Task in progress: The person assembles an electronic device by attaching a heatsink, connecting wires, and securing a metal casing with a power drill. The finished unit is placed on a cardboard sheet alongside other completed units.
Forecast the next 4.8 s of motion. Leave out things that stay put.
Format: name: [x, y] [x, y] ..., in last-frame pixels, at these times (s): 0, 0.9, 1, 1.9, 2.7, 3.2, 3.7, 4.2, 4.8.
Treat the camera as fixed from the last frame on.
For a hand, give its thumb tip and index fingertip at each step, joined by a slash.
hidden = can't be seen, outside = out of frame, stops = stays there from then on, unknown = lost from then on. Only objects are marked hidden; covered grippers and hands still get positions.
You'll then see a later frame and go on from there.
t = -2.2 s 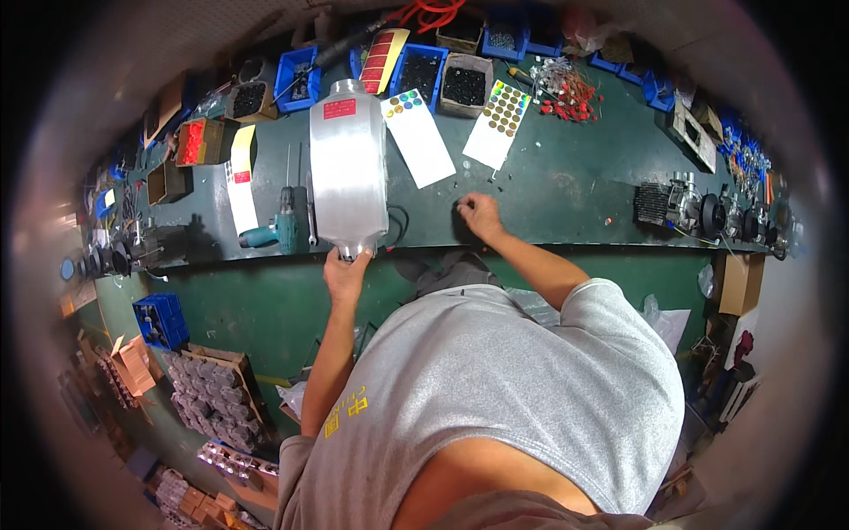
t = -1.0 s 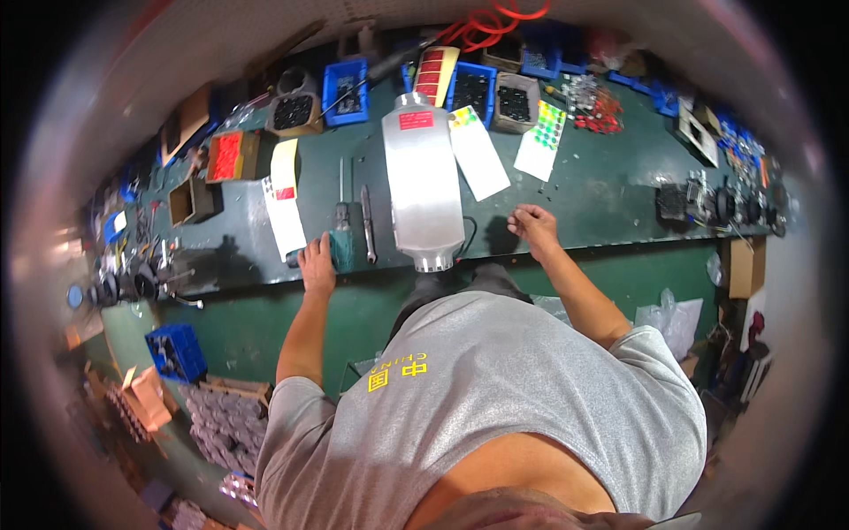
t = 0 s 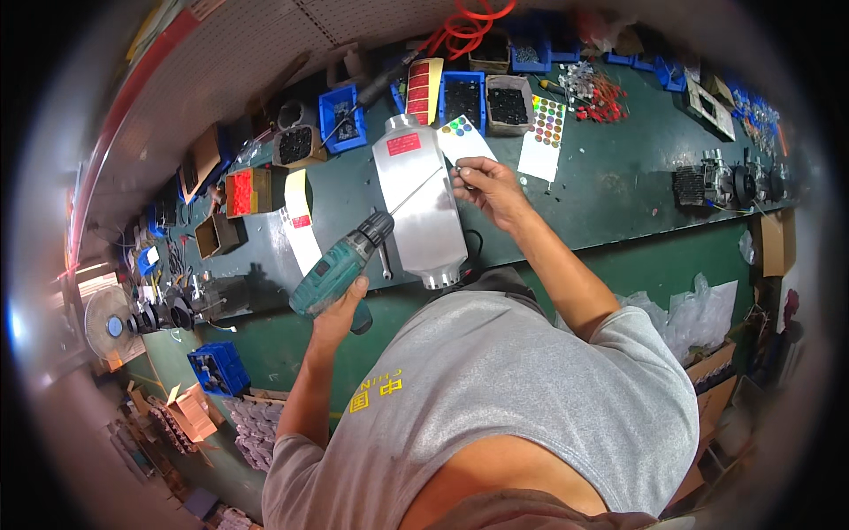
teal cordless drill: [334, 272] [322, 180] [329, 146] [390, 85] [388, 92] [394, 91] [393, 129] [405, 239] [338, 339]
small black screw: [455, 167] [450, 145] [442, 134] [429, 131] hidden hidden hidden hidden hidden
left hand: [361, 281]/[359, 274] [347, 201]/[342, 202] [352, 173]/[343, 174] [390, 117]/[387, 103] [387, 123]/[388, 108] [396, 123]/[396, 104] [402, 159]/[399, 139] [424, 257]/[415, 243] [359, 353]/[358, 339]
right hand: [465, 172]/[458, 166] [458, 147]/[449, 143] [450, 138]/[441, 133] [446, 135]/[430, 129] [392, 173]/[385, 176] [389, 173]/[386, 178] [484, 200]/[480, 200] [543, 197]/[545, 194] [459, 282]/[456, 275]

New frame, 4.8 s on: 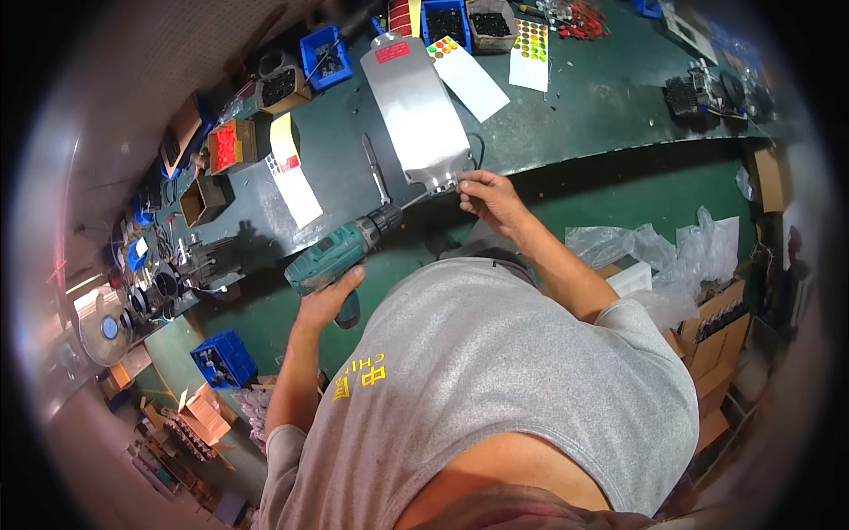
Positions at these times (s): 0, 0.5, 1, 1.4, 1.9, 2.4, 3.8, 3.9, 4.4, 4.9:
teal cordless drill: [334, 256] [315, 277] [325, 268] [333, 261] [356, 172] [361, 173] [366, 212] [366, 215] [357, 225] [347, 220]
small black screw: [458, 183] [436, 227] [405, 183] [404, 181] hidden hidden hidden hidden hidden hidden
small black screw: hidden hidden hidden hidden hidden hidden [501, 135] [490, 145] [481, 166] [480, 180]
left hand: [361, 270]/[358, 258] [336, 298]/[336, 285] [344, 281]/[339, 267] [351, 274]/[346, 261] [353, 205]/[351, 178] [356, 201]/[354, 179] [395, 232]/[383, 218] [396, 233]/[385, 216] [386, 243]/[378, 227] [379, 242]/[375, 233]
right hand: [465, 184]/[460, 179] [442, 226]/[439, 224] [408, 185]/[404, 184] [407, 183]/[404, 183] [445, 175]/[441, 183] [443, 179]/[443, 191] [507, 136]/[502, 134] [498, 144]/[493, 141] [490, 166]/[482, 162] [489, 178]/[481, 174]

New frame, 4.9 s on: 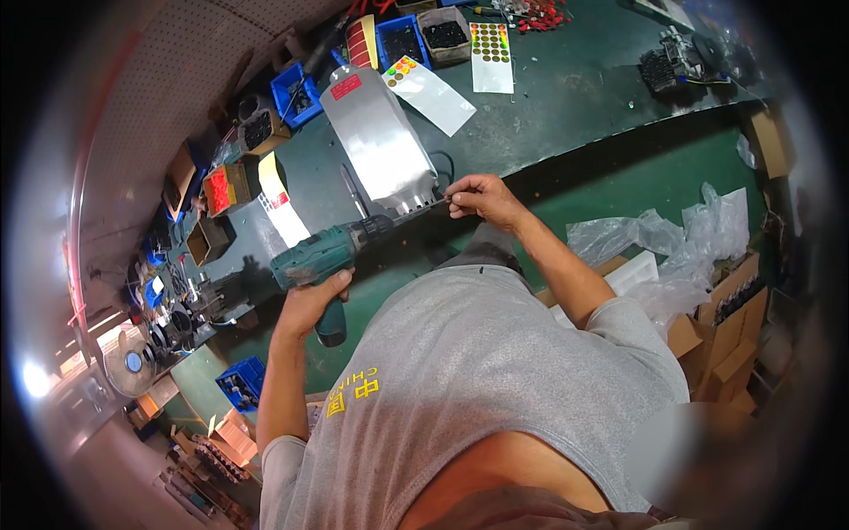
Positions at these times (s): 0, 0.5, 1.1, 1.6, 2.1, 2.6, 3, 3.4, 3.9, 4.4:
teal cordless drill: [318, 257] [381, 181] [401, 177] [404, 182] [342, 182] [282, 199] [242, 196] [247, 160] [254, 98] [287, 62]
small black screw: [447, 197] [437, 174] hidden hidden hidden hidden hidden hidden hidden hidden
small black screw: hidden hidden hidden hidden [466, 84] [402, 114] [310, 107] [304, 102] hidden hidden
left hand: [348, 274]/[347, 264] [374, 211]/[373, 188] [387, 199]/[383, 186] [409, 214]/[392, 201] [374, 190]/[364, 177] [306, 210]/[311, 205] [261, 200]/[268, 201] [264, 165]/[266, 174] [255, 125]/[257, 100] [267, 100]/[278, 86]
right hand: [456, 194]/[448, 191] [444, 177]/[438, 169] [502, 138]/[502, 132] [522, 97]/[525, 95] [470, 85]/[467, 83] [407, 110]/[404, 109] [420, 129]/[426, 126] [446, 210]/[472, 195] [417, 220]/[443, 205] [417, 220]/[442, 205]

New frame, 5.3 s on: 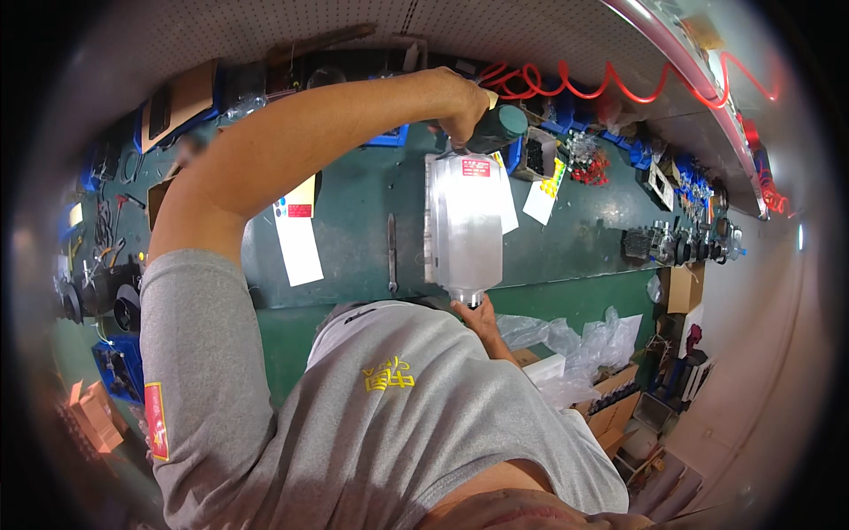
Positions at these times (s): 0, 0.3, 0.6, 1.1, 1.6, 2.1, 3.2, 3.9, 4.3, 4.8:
silver metal heater unit with red label: [467, 221] [469, 221] [467, 221] [467, 221] [469, 223] [469, 223] [487, 247] [504, 258] [558, 270] [584, 270]
teal cordless drill: [497, 127] [498, 128] [486, 115] [404, 155] [351, 244] [341, 246] stops
left hand: [451, 142]/[466, 121] [456, 148]/[461, 130] [446, 147]/[452, 123] [392, 173]/[388, 156] [330, 258]/[336, 233] [402, 291]/[404, 293] [397, 272]/[415, 290] [484, 250]/[462, 280] [578, 263]/[584, 239] [614, 246]/[603, 235]
right hand: [454, 303]/[465, 294] [454, 302]/[465, 293] [454, 303]/[462, 295] [452, 302]/[465, 293] [486, 305]/[485, 290] [484, 132]/[475, 127] [536, 179]/[521, 190] [533, 217]/[519, 219] [573, 261]/[562, 261] [580, 308]/[575, 307]

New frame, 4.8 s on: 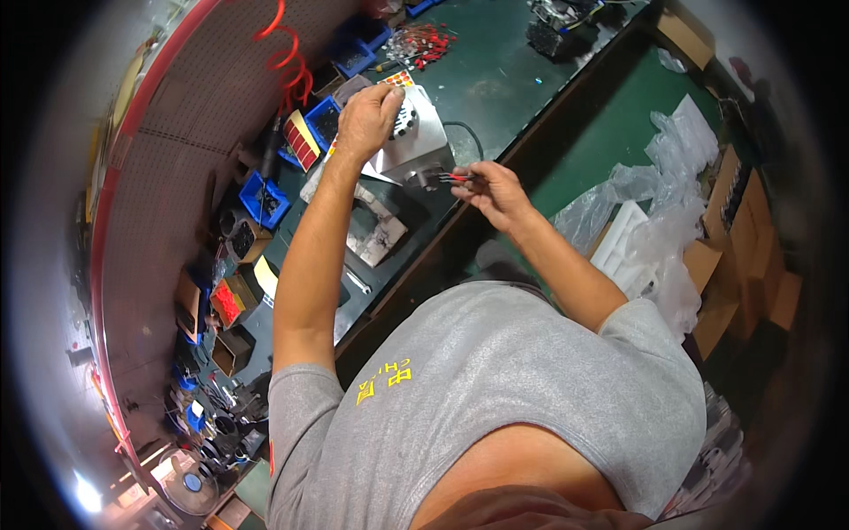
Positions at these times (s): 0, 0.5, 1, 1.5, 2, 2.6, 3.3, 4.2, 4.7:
silver metal heater unit with red label: [410, 138] [418, 135] [415, 133] [415, 128] [429, 148] [385, 207] [353, 444] [381, 528] outside
left hand: [398, 92]/[395, 96] [403, 78]/[392, 89] [405, 79]/[395, 90] [408, 78]/[397, 72] [414, 120]/[392, 110] [326, 245]/[319, 246] [367, 503]/[363, 495] outside outside
right hand: [474, 161]/[471, 166] [453, 192]/[445, 192] [432, 186]/[435, 190] [436, 171]/[455, 167] [468, 138]/[464, 146] [410, 137]/[414, 151] [292, 368]/[301, 364] [329, 511]/[331, 508] outside

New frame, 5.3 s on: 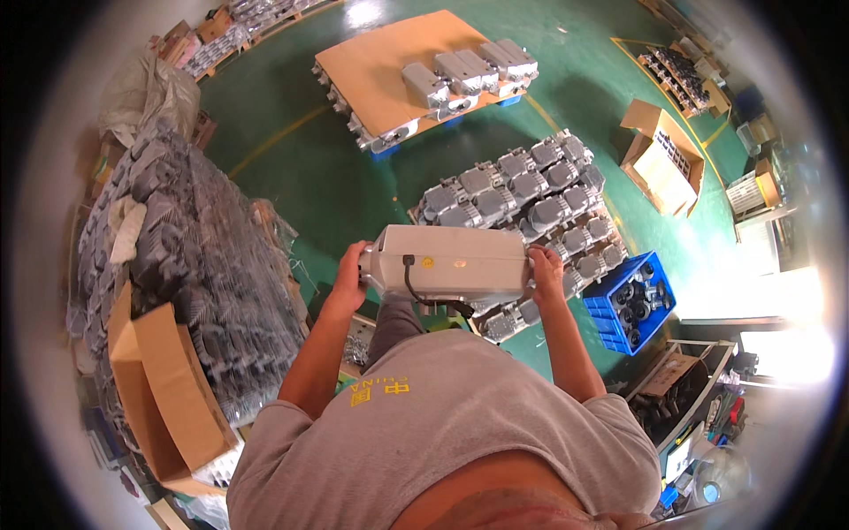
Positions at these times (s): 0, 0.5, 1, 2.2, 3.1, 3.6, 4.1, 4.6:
silver metal heater unit with red label: [448, 264] [380, 182] [347, 122] [375, 80] [393, 128] [391, 113] [397, 110] [400, 107]
left hand: [359, 245]/[372, 245] [316, 165]/[320, 155] [309, 86]/[309, 77] [378, 83]/[381, 72] [383, 114]/[377, 125] [380, 93]/[375, 99] [385, 89]/[381, 92] [386, 88]/[382, 90]
right hand: [531, 250]/[529, 248] [462, 181]/[460, 190] [421, 140]/[406, 155] [376, 83]/[386, 87] [414, 127]/[422, 136] [418, 125]/[420, 130] [427, 123]/[423, 127] [431, 120]/[427, 124]

